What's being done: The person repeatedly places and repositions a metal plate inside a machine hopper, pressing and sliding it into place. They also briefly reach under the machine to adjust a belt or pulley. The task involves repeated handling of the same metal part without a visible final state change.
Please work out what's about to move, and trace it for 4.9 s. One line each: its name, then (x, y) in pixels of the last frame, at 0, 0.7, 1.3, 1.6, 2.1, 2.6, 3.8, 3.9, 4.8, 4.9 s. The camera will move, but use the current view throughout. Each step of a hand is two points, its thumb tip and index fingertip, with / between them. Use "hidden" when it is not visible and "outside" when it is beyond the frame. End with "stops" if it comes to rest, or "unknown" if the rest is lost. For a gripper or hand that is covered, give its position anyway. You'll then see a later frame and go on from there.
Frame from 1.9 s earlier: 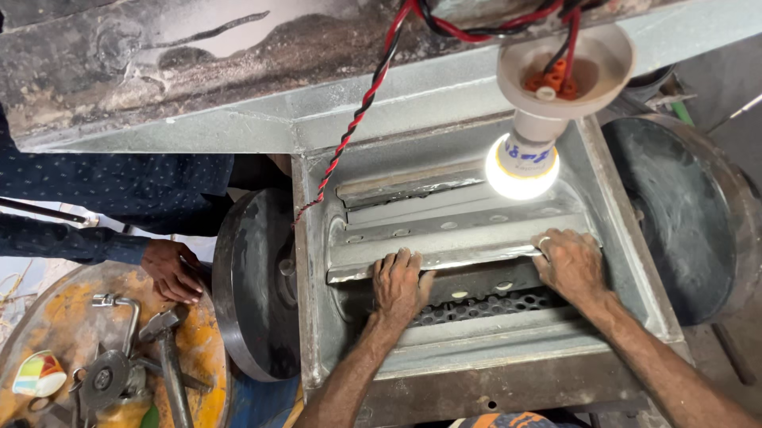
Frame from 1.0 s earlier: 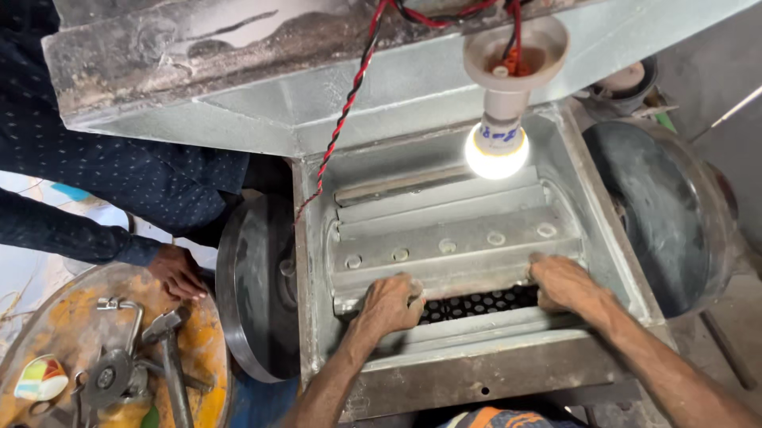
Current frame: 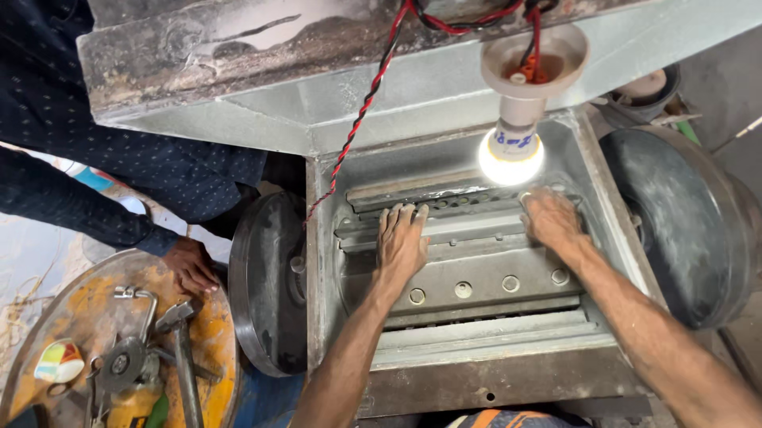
grey metal rotor with blade plates: (460, 252) (463, 250) (468, 255) (470, 253) (465, 253) (467, 254) (470, 255) (468, 255) (464, 265) (465, 269)
left hand: (425, 239)/(423, 211) (420, 260)/(422, 249) (426, 278)/(429, 263) (422, 270)/(428, 261) (422, 268)/(427, 258) (424, 266)/(428, 254) (443, 279)/(428, 264) (441, 279)/(429, 266) (414, 327)/(426, 318) (428, 338)/(432, 321)
right hand: (523, 219)/(525, 205) (536, 251)/(538, 241) (541, 264)/(541, 255) (542, 262)/(542, 252) (541, 258)/(539, 246) (541, 254)/(540, 242) (547, 271)/(543, 252) (555, 271)/(542, 252) (556, 310)/(548, 294) (551, 319)/(544, 304)

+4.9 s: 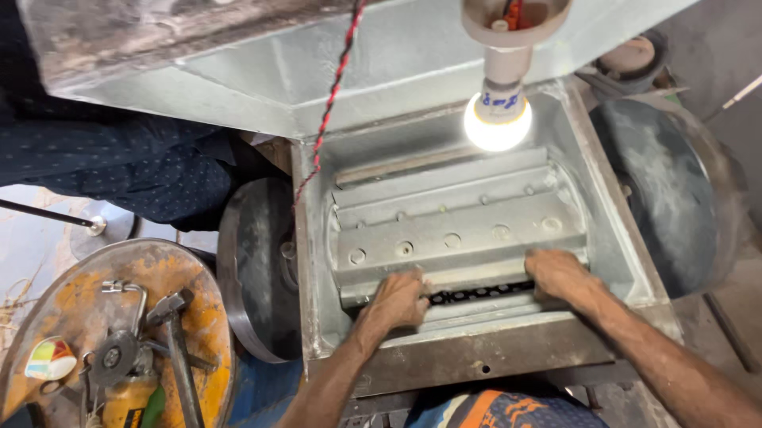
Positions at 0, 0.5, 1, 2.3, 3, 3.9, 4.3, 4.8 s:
grey metal rotor with blade plates: (458, 238) (455, 228) (454, 230) (454, 221) (455, 224) (455, 224) (447, 220) (454, 224)
left hand: (421, 305)/(425, 289) (399, 218)/(399, 201) (405, 218)/(400, 203) (404, 235)/(406, 223) (401, 238)/(404, 227) (401, 239)/(404, 229) (405, 243)/(406, 227) (410, 246)/(412, 228)
right hand: (543, 286)/(537, 272) (533, 192)/(526, 175) (526, 201)/(531, 192) (541, 226)/(535, 216) (537, 227)/(530, 217) (537, 227)/(530, 216) (532, 230)/(533, 218) (524, 244)/(540, 221)

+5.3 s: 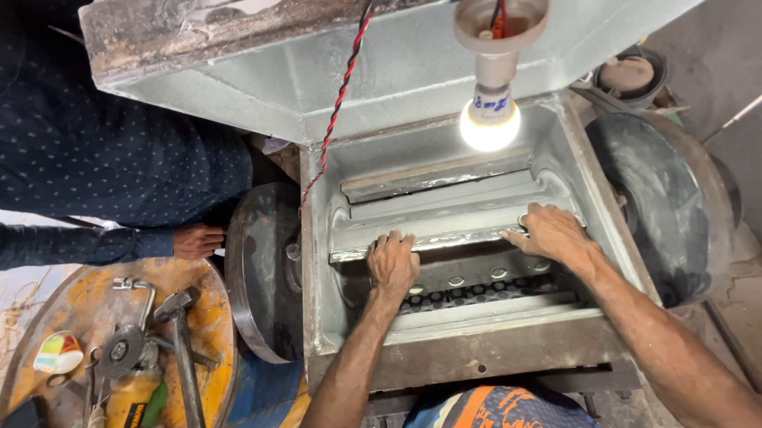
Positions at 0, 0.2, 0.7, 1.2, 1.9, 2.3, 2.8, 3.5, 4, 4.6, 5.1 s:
left hand: (409, 257)/(409, 240) (409, 256)/(409, 238) (429, 251)/(409, 239) (420, 246)/(407, 248) (413, 246)/(413, 239) (420, 247)/(418, 241) (437, 257)/(435, 239) (443, 253)/(437, 244) stops
right hand: (506, 238)/(530, 228) (509, 236)/(529, 229) (516, 228)/(530, 228) (514, 225)/(532, 219) (512, 227)/(532, 225) (510, 230)/(530, 226) (489, 246)/(492, 229) (488, 249)/(496, 238) (479, 248)/(492, 234) stops

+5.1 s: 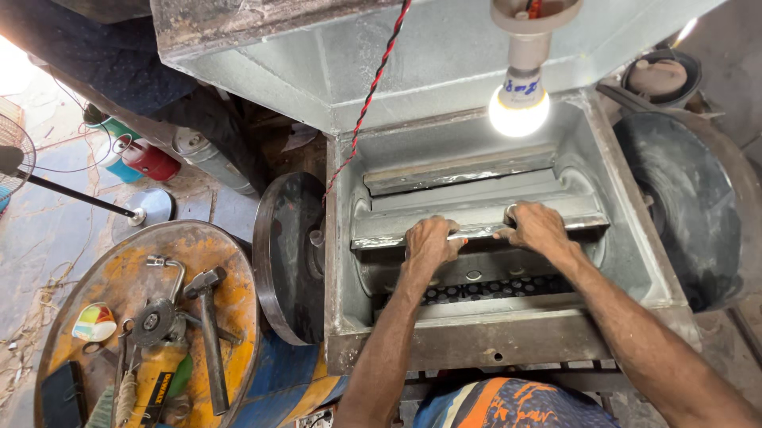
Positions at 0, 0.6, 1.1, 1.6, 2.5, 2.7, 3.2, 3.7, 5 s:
left hand: (461, 245)/(456, 229) (463, 238)/(458, 226) (458, 241)/(457, 226) (460, 236)/(454, 224) (458, 235)/(453, 224) (457, 235)/(454, 225) (442, 230)/(456, 219) (442, 223)/(458, 215) (454, 232)/(455, 218)
right hand: (498, 239)/(512, 229) (498, 233)/(513, 221) (496, 235)/(510, 227) (493, 234)/(509, 224) (494, 234)/(508, 224) (493, 234)/(507, 223) (503, 233)/(504, 222) (501, 227)/(497, 218) (506, 224)/(499, 217)

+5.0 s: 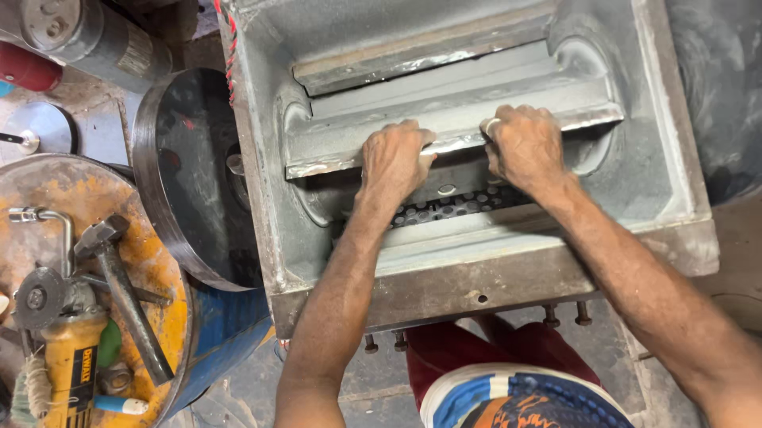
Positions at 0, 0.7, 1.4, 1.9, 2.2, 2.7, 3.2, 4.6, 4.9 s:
left hand: (431, 158)/(431, 138) (427, 155)/(428, 137) (438, 151)/(440, 134) (466, 162)/(452, 131) (481, 163)/(458, 136) (480, 150)/(482, 130) (479, 154)/(482, 131) (472, 154)/(478, 135) (482, 157)/(484, 139)
right hand: (499, 138)/(490, 131) (496, 135)/(494, 131) (501, 136)/(498, 132) (503, 137)/(500, 128) (503, 141)/(502, 129) (505, 148)/(506, 135) (502, 148)/(503, 135) (501, 153)/(502, 137) (499, 155)/(503, 140)

